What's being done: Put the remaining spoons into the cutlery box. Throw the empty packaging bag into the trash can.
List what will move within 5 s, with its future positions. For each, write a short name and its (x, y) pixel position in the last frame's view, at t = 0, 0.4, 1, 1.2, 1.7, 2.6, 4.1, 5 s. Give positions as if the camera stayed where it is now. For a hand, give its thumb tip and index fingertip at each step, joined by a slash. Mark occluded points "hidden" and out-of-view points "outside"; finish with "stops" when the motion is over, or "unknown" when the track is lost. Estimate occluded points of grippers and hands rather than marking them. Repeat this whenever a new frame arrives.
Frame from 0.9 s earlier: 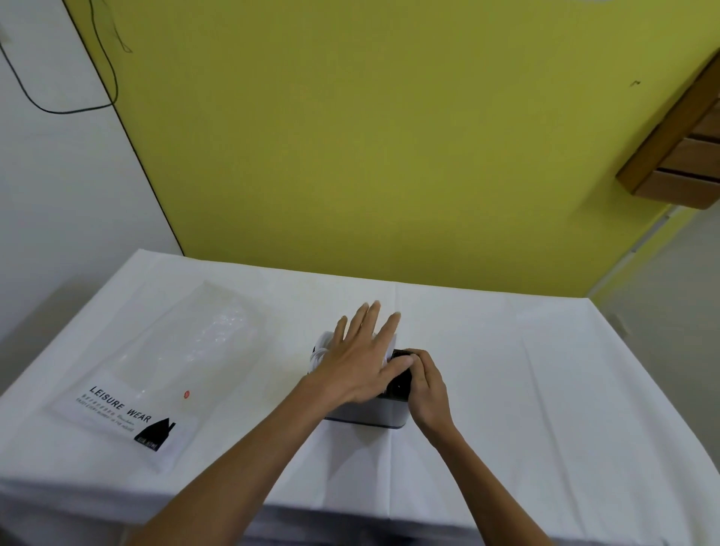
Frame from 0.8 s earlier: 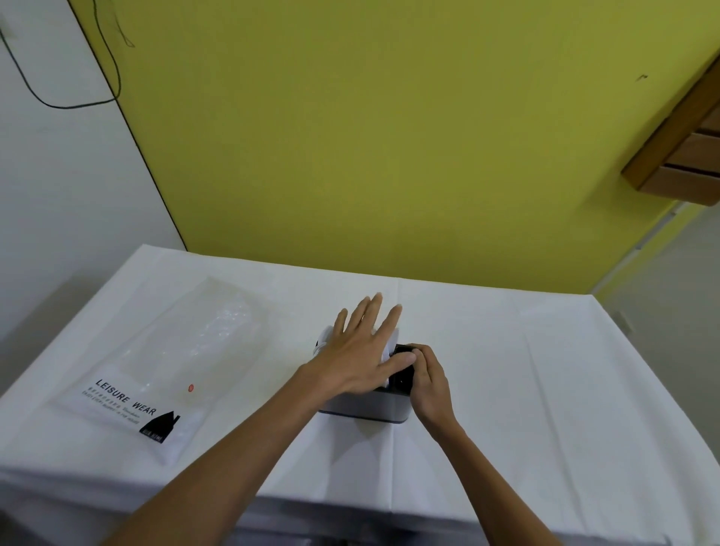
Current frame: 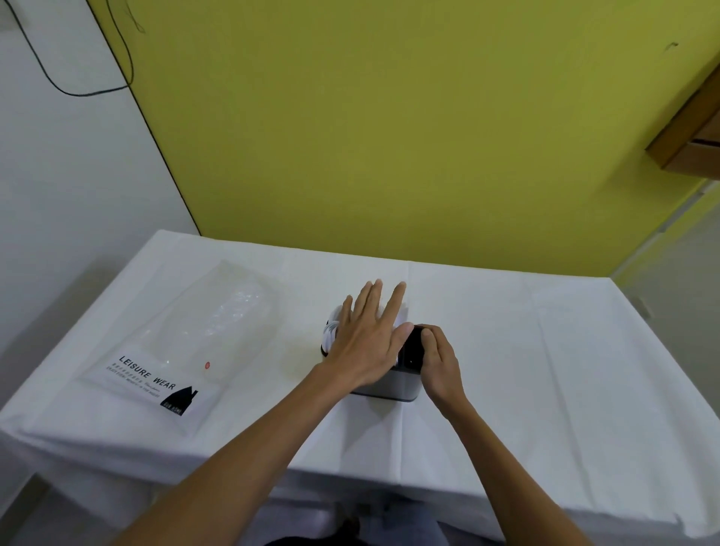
metal cutlery box with white utensils: (380, 373) (380, 373) (380, 373) (376, 362) (372, 325) (366, 281) stops
clear Leisure Wear packaging bag: (189, 343) (189, 343) (189, 343) (189, 343) (189, 343) (189, 343) (189, 343) (226, 364)
left hand: (407, 323)/(399, 285) (398, 320)/(406, 288) (315, 319)/(332, 305) (317, 369)/(337, 325) (338, 342)/(341, 302) (341, 287)/(341, 255) (200, 337)/(212, 324) (188, 333)/(183, 319)
right hand: (428, 331)/(410, 333) (429, 331)/(411, 334) (415, 343)/(420, 324) (402, 373)/(418, 324) (401, 344)/(404, 295) (392, 295)/(395, 255) (260, 350)/(264, 351) (279, 365)/(268, 350)

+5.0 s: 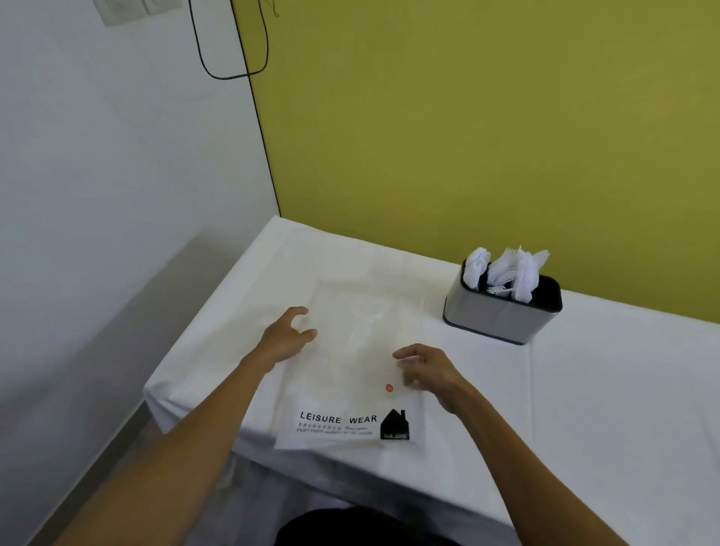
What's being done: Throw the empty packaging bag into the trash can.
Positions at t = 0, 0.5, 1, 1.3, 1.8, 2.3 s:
clear Leisure Wear packaging bag: (353, 368) (448, 420) outside outside outside outside
left hand: (317, 330)/(309, 313) (396, 366)/(409, 352) (651, 448)/(630, 449) outside outside outside
right hand: (407, 379)/(395, 361) (507, 449)/(503, 413) outside outside outside outside

